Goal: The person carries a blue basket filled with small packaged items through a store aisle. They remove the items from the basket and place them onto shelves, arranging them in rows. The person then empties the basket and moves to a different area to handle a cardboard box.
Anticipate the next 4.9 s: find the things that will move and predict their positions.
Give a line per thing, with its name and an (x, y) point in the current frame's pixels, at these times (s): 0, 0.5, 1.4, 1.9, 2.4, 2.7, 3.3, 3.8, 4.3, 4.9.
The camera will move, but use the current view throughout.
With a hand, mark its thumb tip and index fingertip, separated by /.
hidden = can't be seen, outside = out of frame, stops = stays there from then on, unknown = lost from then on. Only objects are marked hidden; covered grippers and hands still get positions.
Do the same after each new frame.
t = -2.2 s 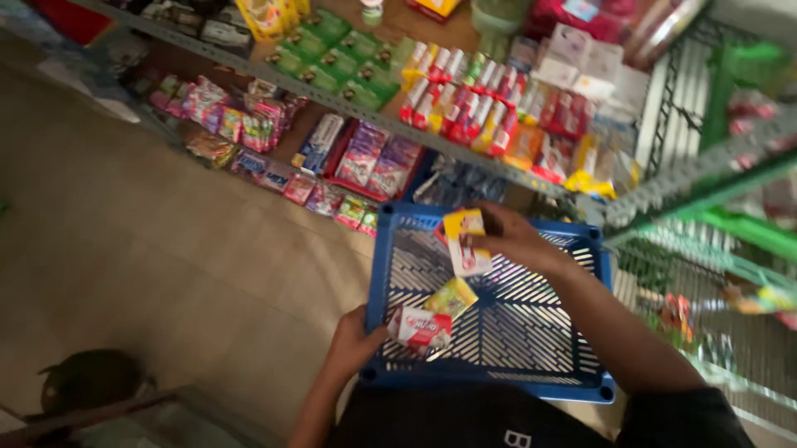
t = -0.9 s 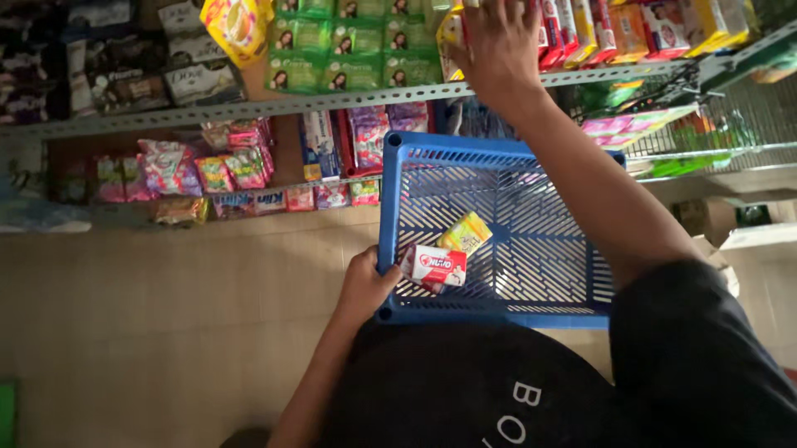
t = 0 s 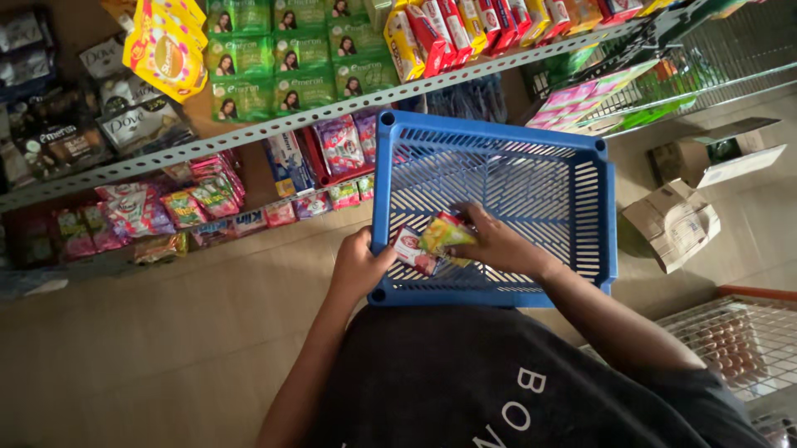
blue plastic basket: (492, 212) (500, 212) (505, 229) (517, 209) (522, 203) (527, 199) (526, 195) (527, 197) (524, 197) (531, 193)
yellow-green soap packet: (448, 236) (427, 242) (543, 121) outside outside outside outside stops
red and white soap packet: (436, 245) (459, 210) (512, 126) (519, 87) (527, 40) (527, 36) (536, 20) outside outside outside
left hand: (393, 247)/(388, 241) (396, 245)/(388, 239) (415, 242)/(407, 234) (433, 233)/(423, 231) (438, 232)/(428, 228) (444, 230)/(434, 227) (444, 228)/(434, 228) (446, 229)/(435, 228) (445, 229)/(435, 228) (453, 229)/(443, 225)
right hand: (451, 250)/(453, 218) (441, 252)/(436, 226) (532, 142)/(543, 104) (549, 15)/(584, 1) (550, 9)/(561, 7) outside (524, 41)/(553, 2) outside outside (501, 14)/outside

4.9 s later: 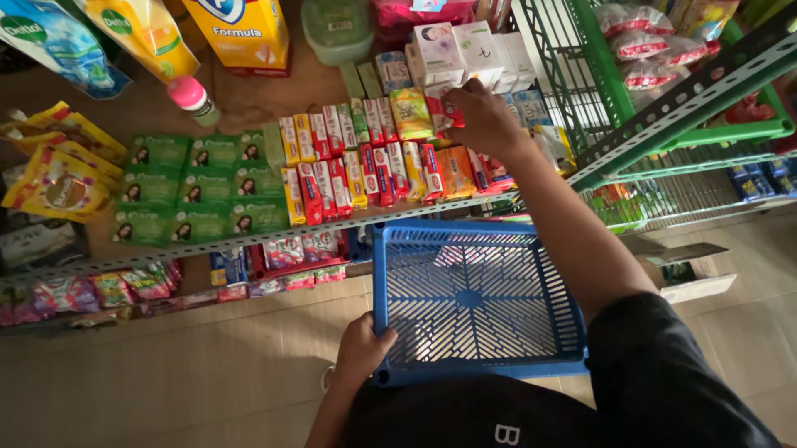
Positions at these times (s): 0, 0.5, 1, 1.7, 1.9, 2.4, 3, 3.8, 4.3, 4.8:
blue plastic basket: (474, 300) (478, 296) (473, 300) (421, 333) (421, 342) (477, 381) (600, 401) (701, 372) (707, 287) outside
red and white soap packet: hidden (476, 140) (454, 91) hidden hidden hidden hidden hidden hidden hidden
left hand: (393, 329)/(385, 323) (395, 326)/(388, 323) (392, 330)/(385, 325) (333, 317)/(327, 319) (329, 305)/(325, 302) (396, 312)/(396, 305) (500, 314)/(496, 303) (595, 283)/(580, 279) (591, 260)/(591, 229) (715, 283)/(706, 243)
right hand: (446, 138)/(445, 96) (467, 160)/(494, 135) (440, 95)/(469, 70) (510, 383)/(538, 382) (495, 424)/(528, 432) outside outside outside outside outside

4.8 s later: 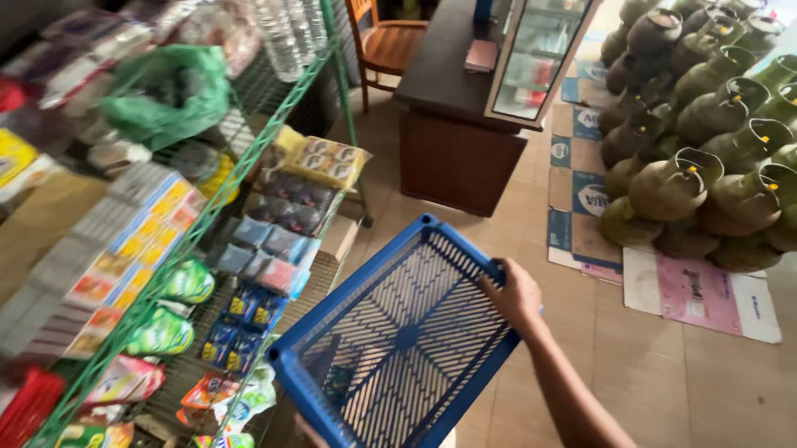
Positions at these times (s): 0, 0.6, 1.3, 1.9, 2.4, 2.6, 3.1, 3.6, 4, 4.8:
blue plastic basket: (401, 339) (483, 289) (565, 257) (598, 286) (766, 267) (776, 270) outside outside outside outside
left hand: (336, 424)/(303, 385) (348, 332)/(352, 266) (424, 193)/(471, 191) (519, 183)/(548, 207) (682, 155)/(701, 179) (710, 162)/(724, 187) outside outside outside outside
right hand: (481, 281)/(496, 264) (618, 312)/(622, 273) (750, 440)/(714, 356) (678, 446)/(694, 417) outside outside outside outside outside outside

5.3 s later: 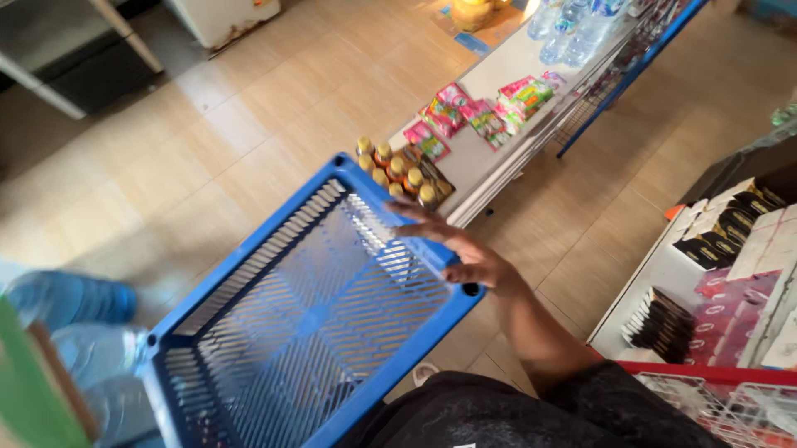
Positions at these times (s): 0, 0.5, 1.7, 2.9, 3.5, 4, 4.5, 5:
blue plastic basket: (311, 324) (164, 129) outside outside outside outside outside outside
left hand: (187, 406)/(188, 341) (139, 234)/(156, 201) (234, 24)/(248, 15) outside outside outside outside outside
right hand: (445, 279)/(395, 237) (277, 167)/(264, 132) (344, 19)/(365, 10) outside outside outside outside outside

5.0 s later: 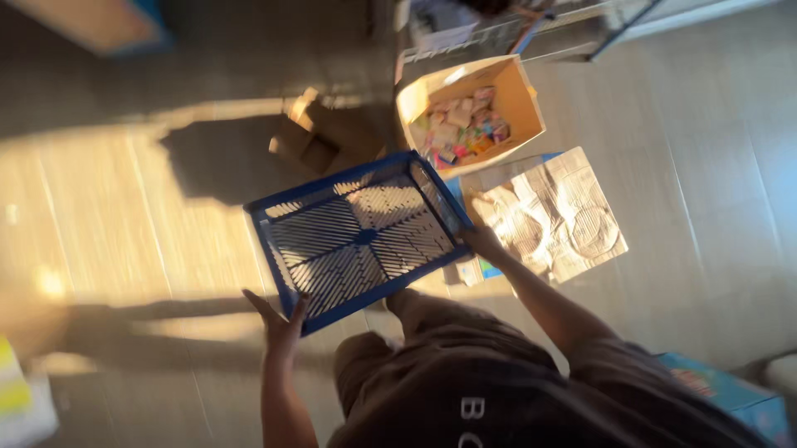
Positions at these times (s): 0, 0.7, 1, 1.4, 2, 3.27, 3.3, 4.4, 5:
blue plastic basket: (361, 239) (567, 236) (554, 216) (554, 216) (554, 216) (554, 216) (554, 216) hidden hidden
brown Minyakita cardboard box: (321, 137) (321, 137) (321, 137) (325, 138) (320, 137) (258, 144) (256, 151) (174, 191) (81, 237)
left hand: (301, 298)/(244, 292) (378, 245)/(363, 234) (368, 260)/(359, 251) (322, 277)/(319, 273) (355, 259)/(336, 245) (305, 161)/(309, 156) (302, 162)/(309, 161) (162, 289)/(165, 258) (81, 390)/(78, 373)
right hand: (451, 229)/(455, 237) (529, 266)/(519, 271) (445, 232)/(444, 235) (360, 191)/(381, 154) (390, 171)/(390, 168) (326, 204)/(336, 203) (325, 205)/(336, 204) (280, 123)/(309, 155) (217, 122)/(226, 139)

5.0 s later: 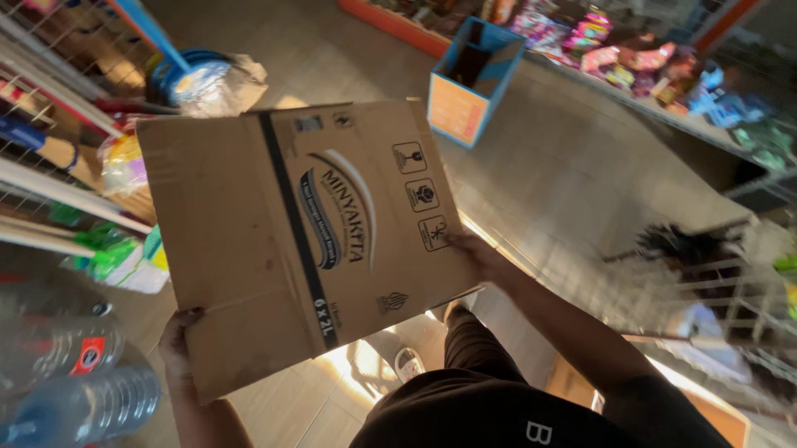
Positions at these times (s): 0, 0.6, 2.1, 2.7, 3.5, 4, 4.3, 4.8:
brown Minyakita cardboard box: (311, 236) (374, 142) (338, 27) outside outside outside outside outside
left hand: (190, 317)/(201, 303) (230, 233)/(278, 230) (309, 14)/(307, 9) outside outside outside outside outside
right hand: (452, 236)/(439, 243) (463, 114)/(453, 118) (371, 10)/outside outside outside outside outside outside

